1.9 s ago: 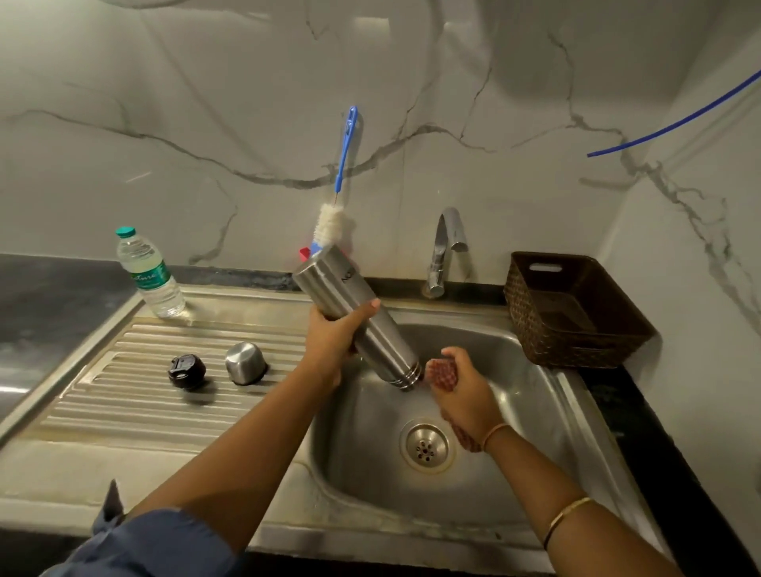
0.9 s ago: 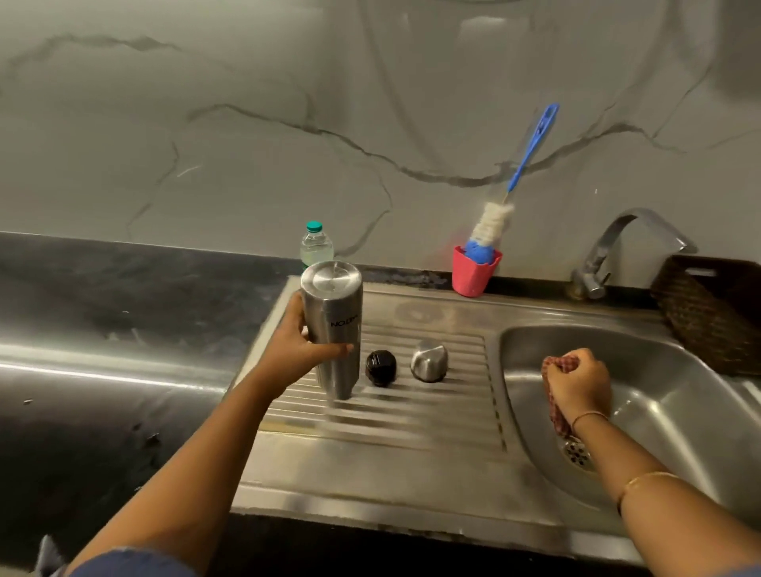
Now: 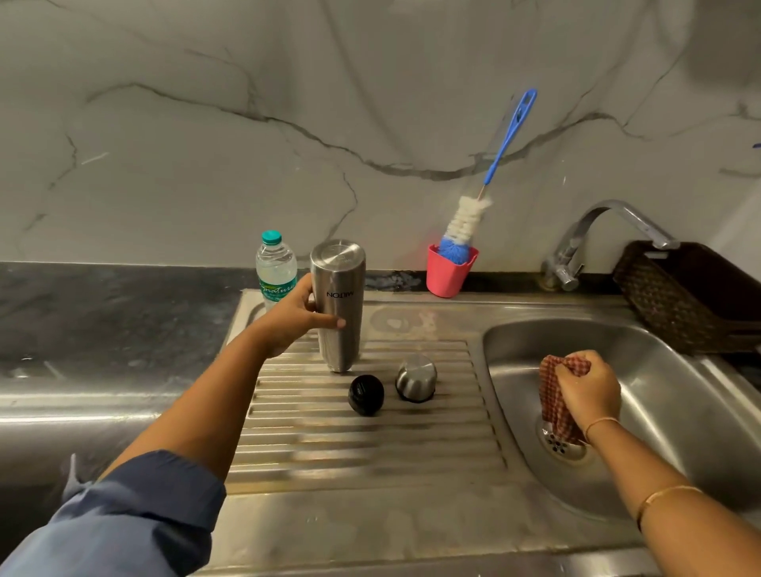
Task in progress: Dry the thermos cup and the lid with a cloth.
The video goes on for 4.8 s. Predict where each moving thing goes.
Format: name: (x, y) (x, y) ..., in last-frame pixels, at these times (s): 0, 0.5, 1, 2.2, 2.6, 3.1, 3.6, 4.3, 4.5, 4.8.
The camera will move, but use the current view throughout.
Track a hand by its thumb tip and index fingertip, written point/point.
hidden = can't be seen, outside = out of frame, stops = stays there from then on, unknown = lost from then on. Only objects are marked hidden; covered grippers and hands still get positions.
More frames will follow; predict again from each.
black thermos stopper lid: (366, 395) (366, 395) (366, 394) (635, 350) (648, 342) (667, 362) (684, 358) (684, 332) (671, 333) (666, 328)
red checkered cloth: (559, 395) (551, 393) (551, 393) (647, 347) (674, 338) (675, 355) (700, 351) (715, 343) (689, 347) (684, 328)
left hand: (342, 326)/(338, 277) (335, 346)/(322, 284) (386, 428)/(350, 375) (642, 348)/(646, 339) (668, 335)/(658, 332) (696, 360)/(675, 362) (711, 355)/(688, 360) (712, 332)/(694, 341) (701, 325)/(692, 341) (684, 320)/(677, 347)
right hand: (556, 362)/(564, 363) (557, 367)/(555, 363) (561, 366)/(559, 361) (634, 371)/(625, 314) (656, 361)/(653, 303) (670, 382)/(650, 323) (693, 374)/(680, 315) (711, 353)/(698, 314) (684, 360)/(685, 312) (675, 345)/(673, 289)

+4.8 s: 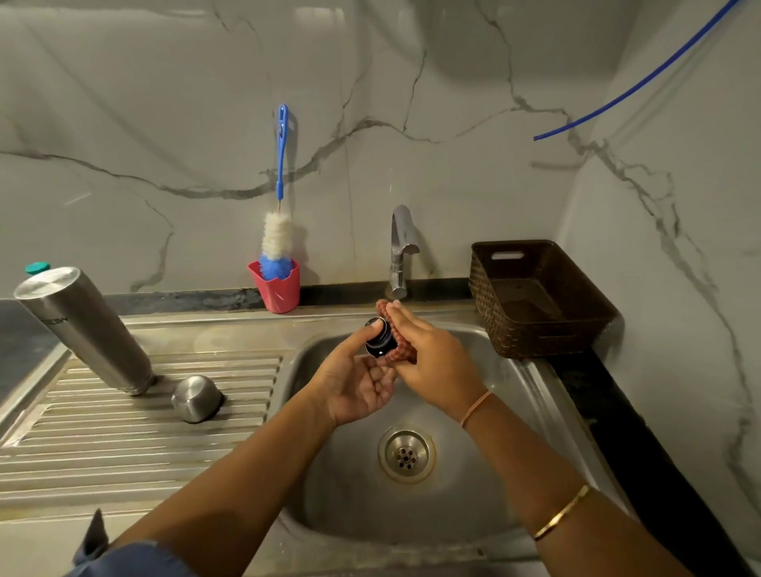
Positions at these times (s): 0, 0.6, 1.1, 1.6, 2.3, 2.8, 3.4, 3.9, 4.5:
black thermos stopper lid: (380, 337) (360, 340) (349, 350) (355, 344) (348, 339) (357, 333) (354, 340) (359, 354) (360, 354)
red checkered cloth: (397, 335) (378, 362) (359, 337) (379, 346) (397, 369) (376, 386) (385, 377) (381, 401) (396, 392)
left hand: (385, 327)/(400, 355) (352, 329)/(382, 347) (348, 325)/(377, 343) (348, 339)/(365, 333) (360, 371)/(347, 322) (376, 352)/(366, 321) (376, 359)/(351, 322) (370, 361)/(364, 330) (382, 374)/(359, 336)
right hand: (388, 354)/(386, 296) (351, 333)/(379, 302) (346, 352)/(351, 305) (356, 363)/(369, 305) (393, 342)/(396, 308) (369, 342)/(369, 342) (364, 341)/(375, 327) (350, 345)/(379, 357) (368, 367)/(377, 344)

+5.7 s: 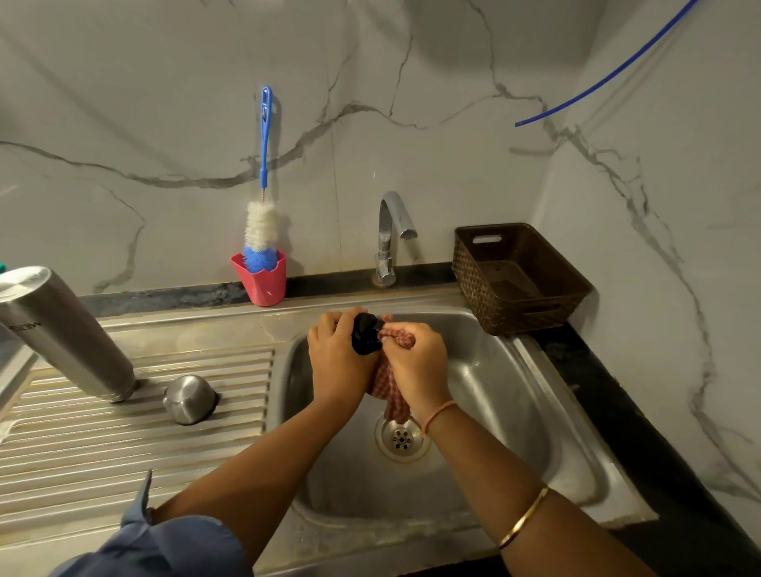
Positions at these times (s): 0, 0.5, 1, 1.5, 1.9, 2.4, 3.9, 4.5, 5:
black thermos stopper lid: (366, 333) (369, 334) (369, 339) (358, 358) (367, 345) (307, 402) (105, 433) stops
small steel thermos cup: (189, 400) (189, 400) (189, 400) (189, 400) (189, 400) (189, 400) (189, 400) (282, 365) (310, 336)
red checkered cloth: (389, 375) (389, 347) (395, 376) (421, 386) (421, 350) (404, 386) (332, 406) (330, 367) (328, 337)
left hand: (378, 339)/(362, 309) (372, 336)/(368, 316) (386, 352)/(373, 319) (375, 365)/(365, 327) (381, 369)/(377, 335) (323, 415)/(299, 374) (202, 419)/(205, 375) (283, 356)/(285, 361) (311, 316)/(335, 329)
right hand: (391, 333)/(386, 323) (383, 336)/(383, 327) (391, 342)/(387, 335) (420, 348)/(418, 346) (431, 313)/(427, 312) (400, 348)/(401, 345) (337, 378)/(334, 375) (339, 353)/(338, 351) (303, 356)/(316, 322)

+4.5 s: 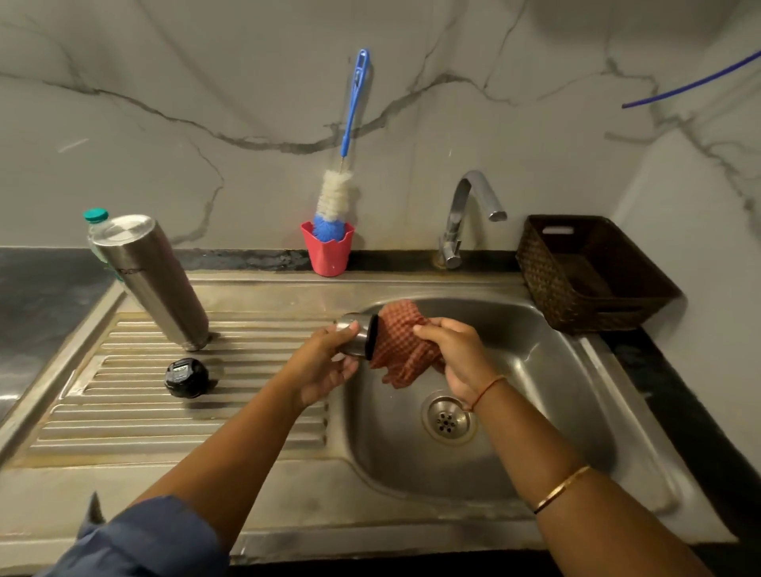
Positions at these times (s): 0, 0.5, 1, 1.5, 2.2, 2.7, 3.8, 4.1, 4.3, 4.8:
small steel thermos cup: (357, 335) (392, 310) (403, 312) (412, 303) (398, 312) (410, 289) (422, 300) (406, 302) (411, 302) (424, 302)
red checkered cloth: (404, 343) (411, 313) (411, 322) (412, 320) (396, 337) (412, 298) (443, 282) (443, 291) (407, 295) (439, 325)
left hand: (359, 327)/(360, 331) (396, 290)/(413, 306) (406, 287)/(416, 304) (418, 276)/(428, 296) (411, 283)/(414, 299) (419, 259)/(410, 268) (423, 269)/(403, 285) (387, 278)/(396, 296) (393, 276)/(409, 286) (421, 306)/(423, 316)
right hand: (415, 330)/(414, 328) (387, 329)/(399, 296) (379, 329)/(381, 313) (390, 330)/(394, 309) (399, 344)/(392, 314) (406, 313)/(399, 286) (449, 273)/(452, 260) (443, 294)/(438, 270) (402, 323)/(399, 270) (435, 294)/(429, 306)

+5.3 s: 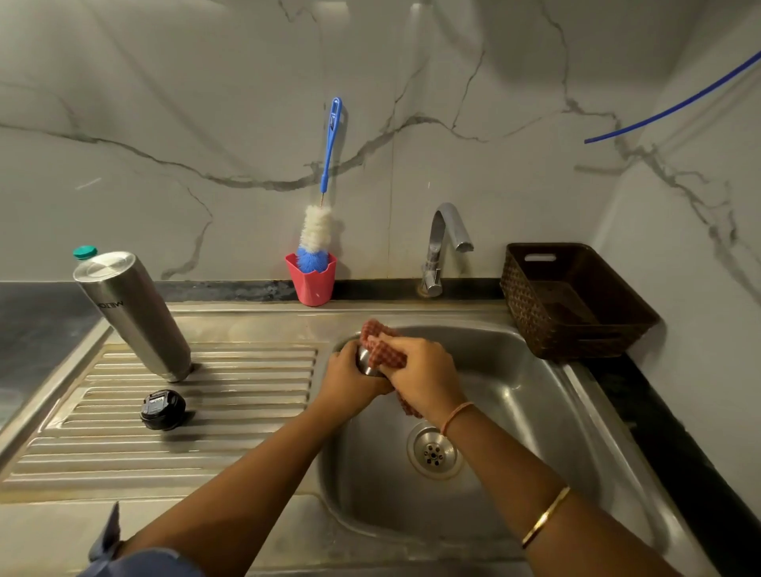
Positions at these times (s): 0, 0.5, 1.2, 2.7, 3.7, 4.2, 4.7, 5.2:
small steel thermos cup: (370, 359) (368, 382) (245, 379) (237, 384) stops
red checkered cloth: (385, 353) (388, 377) (382, 379) (427, 398) (572, 291) (553, 304) (568, 303) (568, 303)
left hand: (400, 385)/(373, 339) (392, 403)/(367, 371) (270, 390)/(234, 364) (412, 352)/(425, 373) (570, 280)/(561, 281) (549, 287)/(561, 278) (493, 332)/(496, 314) (293, 395)/(303, 382)
right hand: (372, 355)/(375, 335) (363, 365)/(370, 369) (370, 351)/(369, 358) (402, 404)/(405, 377) (604, 275)/(601, 267) (561, 305)/(561, 313) (535, 294)/(526, 299) (351, 358)/(348, 364)

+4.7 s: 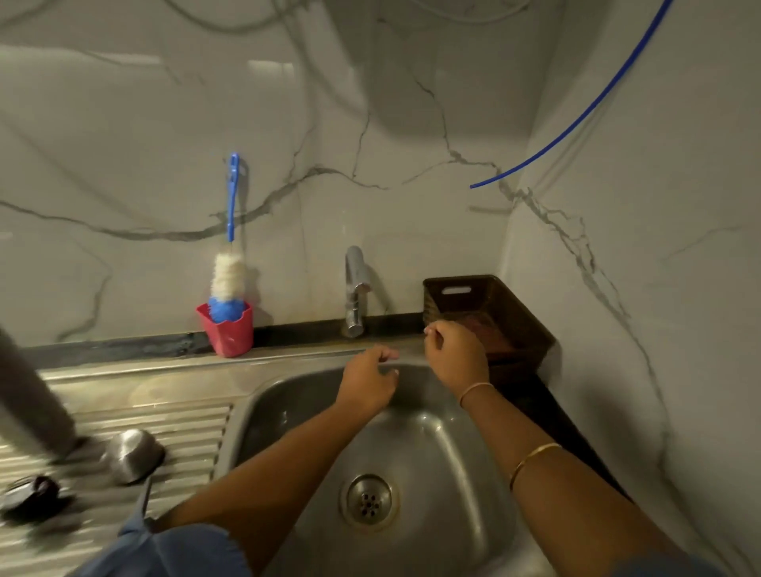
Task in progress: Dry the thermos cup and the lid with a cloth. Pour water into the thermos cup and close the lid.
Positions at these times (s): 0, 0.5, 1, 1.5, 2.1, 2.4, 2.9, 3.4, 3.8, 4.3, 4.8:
stainless steel thermos flask: (21, 399) (21, 399) (21, 399) (14, 391) outside outside outside outside outside outside outside
left hand: (396, 370)/(399, 351) (179, 464)/(193, 448) outside (8, 416)/outside outside outside outside outside outside outside outside
right hand: (432, 329)/(427, 334) (247, 414)/(246, 420) (76, 469)/(61, 489) (58, 441)/(61, 447) outside outside outside outside outside outside outside

